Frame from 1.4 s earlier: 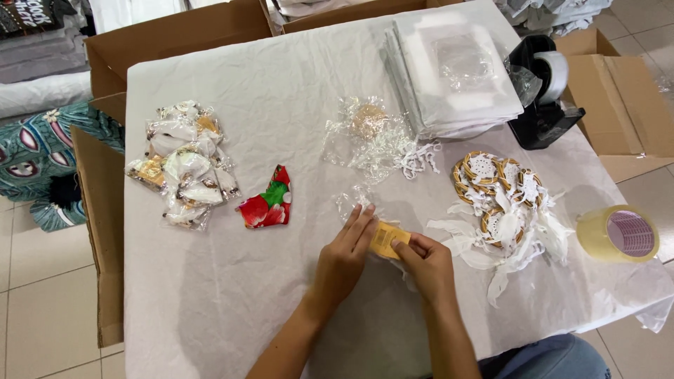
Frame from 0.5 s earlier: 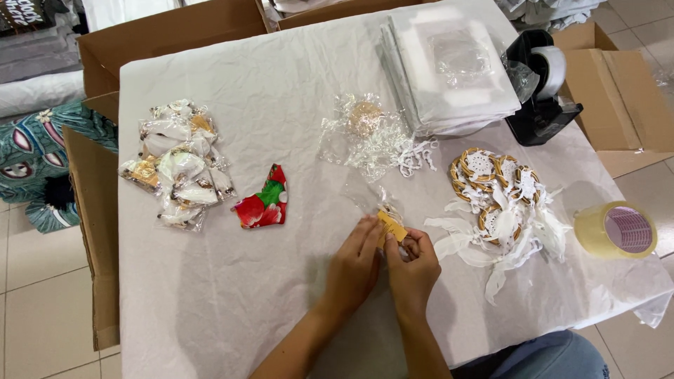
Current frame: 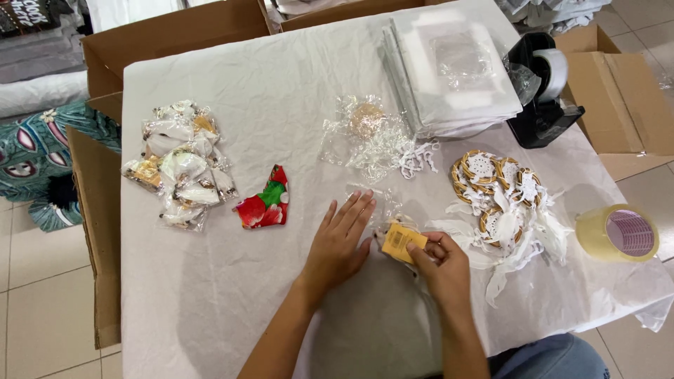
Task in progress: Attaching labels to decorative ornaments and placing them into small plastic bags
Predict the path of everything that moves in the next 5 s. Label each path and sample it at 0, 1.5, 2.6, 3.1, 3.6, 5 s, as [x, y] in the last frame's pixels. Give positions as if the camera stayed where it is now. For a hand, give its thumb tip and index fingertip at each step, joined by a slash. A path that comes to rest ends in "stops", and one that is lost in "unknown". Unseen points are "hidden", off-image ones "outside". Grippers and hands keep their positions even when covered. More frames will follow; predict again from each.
white feathered ornament with yellow label: [403, 243] [380, 234] [378, 249] [368, 247] stops
small clear plastic bag: [377, 211] [374, 237] [375, 257] [362, 255] stops
left hand: [369, 238]/[374, 205] [382, 262]/[372, 212] [371, 252]/[374, 229] [359, 230]/[371, 243] [357, 246]/[372, 246] [368, 235]/[369, 234]
right hand: [410, 246]/[418, 241] [387, 237]/[385, 217] [390, 246]/[382, 237] [399, 250]/[381, 247] [405, 254]/[374, 240] [374, 249]/[368, 250]

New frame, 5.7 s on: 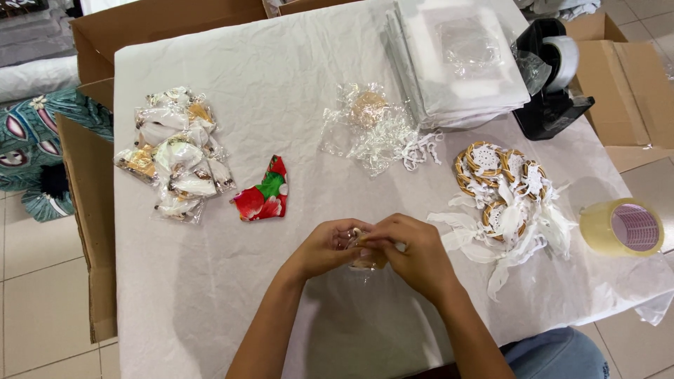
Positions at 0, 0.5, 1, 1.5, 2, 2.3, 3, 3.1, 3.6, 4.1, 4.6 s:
white feathered ornament with yellow label: [366, 252] [362, 253] [363, 255] [367, 246] [377, 240] [378, 236] [368, 240] [366, 239] [367, 234] [363, 236] [360, 239]
small clear plastic bag: [365, 256] [361, 256] [362, 257] [364, 250] [375, 242] [376, 239] [367, 240] [365, 239] [366, 235] [363, 235] [359, 238]
left hand: [369, 254]/[375, 229] [374, 248]/[379, 221] [376, 251]/[380, 221] [374, 246]/[378, 219] [365, 223]/[382, 221] [366, 225]/[381, 215] [360, 214]/[378, 208] [359, 213]/[377, 206] [359, 213]/[380, 208] [355, 210]/[377, 202] [351, 214]/[369, 198]
right hand: [374, 238]/[367, 238] [375, 238]/[368, 235] [381, 233]/[372, 227] [401, 228]/[409, 213] [401, 228]/[395, 220] [380, 225]/[382, 226] [382, 220]/[379, 224] [382, 221]/[384, 222] [380, 227]/[384, 224] [381, 229]/[383, 218] [379, 231]/[377, 220]

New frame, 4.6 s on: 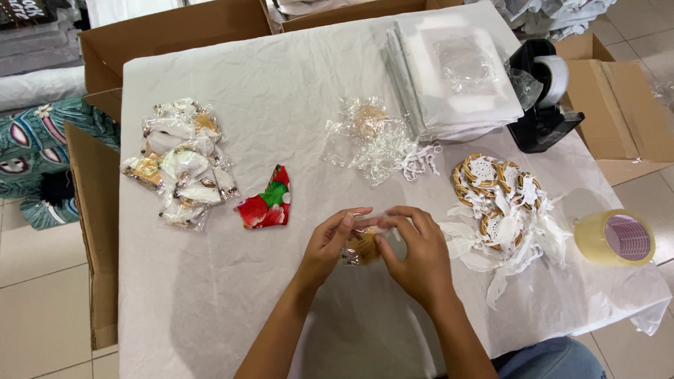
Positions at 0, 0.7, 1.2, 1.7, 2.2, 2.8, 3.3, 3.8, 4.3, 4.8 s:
white feathered ornament with yellow label: [363, 245] [365, 254] [365, 254] [362, 256] [360, 254] [360, 256] [358, 256] [359, 257] [362, 262] [358, 256]
left hand: [355, 220]/[372, 206] [376, 242]/[381, 225] [375, 238]/[380, 226] [379, 243]/[384, 236] [374, 228]/[377, 230] [374, 232]/[380, 226] [371, 231]/[378, 225] [374, 234]/[381, 231] [377, 241]/[381, 245] [373, 228]/[377, 236]
right hand: [381, 238]/[380, 227] [380, 246]/[385, 242] [380, 243]/[390, 240] [381, 247]/[381, 251] [389, 229]/[378, 221] [377, 225]/[378, 222] [380, 219]/[380, 214] [372, 225]/[371, 211] [381, 214]/[381, 222] [387, 231]/[394, 209]

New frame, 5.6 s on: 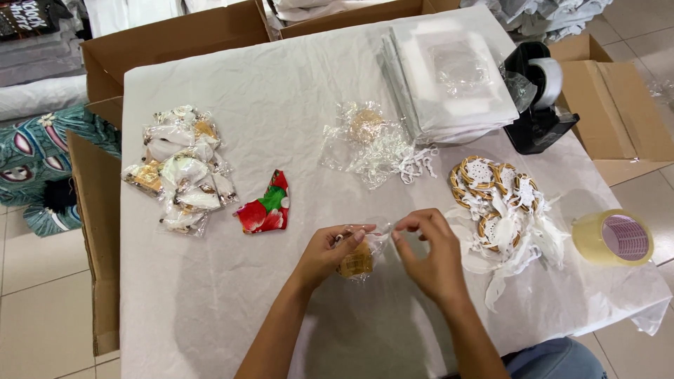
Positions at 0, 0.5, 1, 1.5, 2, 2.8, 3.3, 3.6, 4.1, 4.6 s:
left hand: [366, 233]/[375, 233] [371, 235]/[381, 232] [363, 232]/[376, 228] [363, 230]/[375, 233] [373, 238]/[381, 248] [362, 230]/[373, 233] [363, 230]/[374, 236] [353, 225]/[370, 224] [349, 221]/[370, 215] [349, 223]/[368, 213]
right hand: [397, 236]/[400, 229] [372, 254]/[381, 254] [381, 244]/[383, 239] [399, 225]/[398, 215] [402, 222]/[403, 218] [425, 224]/[418, 218] [393, 243]/[393, 242] [392, 241]/[396, 240] [391, 240]/[391, 227] [397, 239]/[396, 226]

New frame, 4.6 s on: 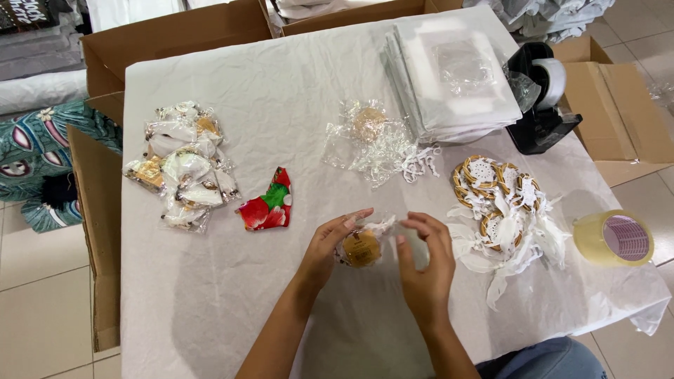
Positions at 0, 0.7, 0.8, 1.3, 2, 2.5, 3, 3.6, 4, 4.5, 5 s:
white feathered ornament with yellow label: [361, 246] [374, 242] [372, 242] [371, 253] [368, 260] [369, 264] [377, 255] [371, 263] [371, 257] [373, 263] [374, 263]
small clear plastic bag: [362, 243] [375, 238] [373, 238] [374, 246] [368, 253] [370, 256] [378, 247] [371, 255] [370, 254] [373, 261] [374, 261]
left hand: [352, 221]/[371, 212] [366, 226]/[378, 216] [363, 221]/[377, 218] [372, 225]/[384, 221] [360, 217]/[376, 216] [360, 217]/[375, 218] [384, 261]/[381, 230] [376, 252]/[373, 233] [369, 237]/[370, 225] [358, 241]/[359, 241] [357, 246]/[357, 245]
right hand: [400, 238]/[400, 224] [395, 238]/[396, 220] [391, 237]/[395, 220] [373, 250]/[379, 225] [383, 232]/[387, 222] [394, 219]/[394, 226] [402, 217]/[400, 230] [412, 234]/[409, 230] [382, 242]/[387, 226] [390, 244]/[389, 246] [392, 246]/[393, 253]

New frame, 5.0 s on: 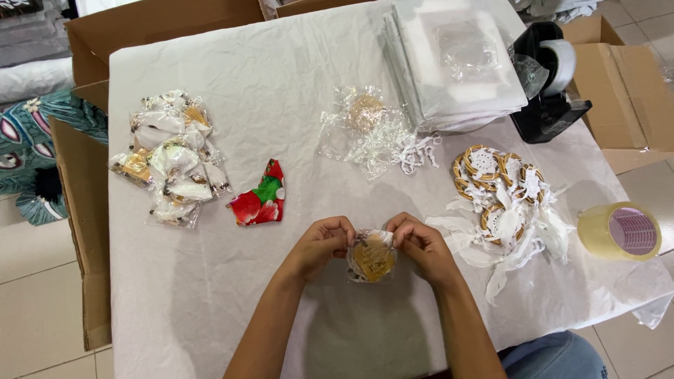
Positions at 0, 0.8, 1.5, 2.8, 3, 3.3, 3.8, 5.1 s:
white feathered ornament with yellow label: [372, 258] [374, 257] [374, 251] [361, 221] [368, 228] [360, 233] [363, 232] [374, 222]
small clear plastic bag: [372, 256] [374, 256] [374, 250] [361, 220] [368, 228] [360, 233] [363, 232] [374, 221]
left hand: [354, 240]/[354, 239] [360, 238]/[358, 242] [370, 241]/[361, 234] [347, 225]/[337, 181] [351, 227]/[347, 186] [348, 211]/[356, 204] [342, 207]/[354, 202] [329, 203]/[345, 195]
right hand: [391, 240]/[392, 247] [396, 245]/[401, 246] [390, 239]/[396, 237] [397, 232]/[396, 213] [384, 236]/[399, 206] [373, 238]/[378, 216] [373, 237]/[391, 203] [384, 234]/[400, 200]

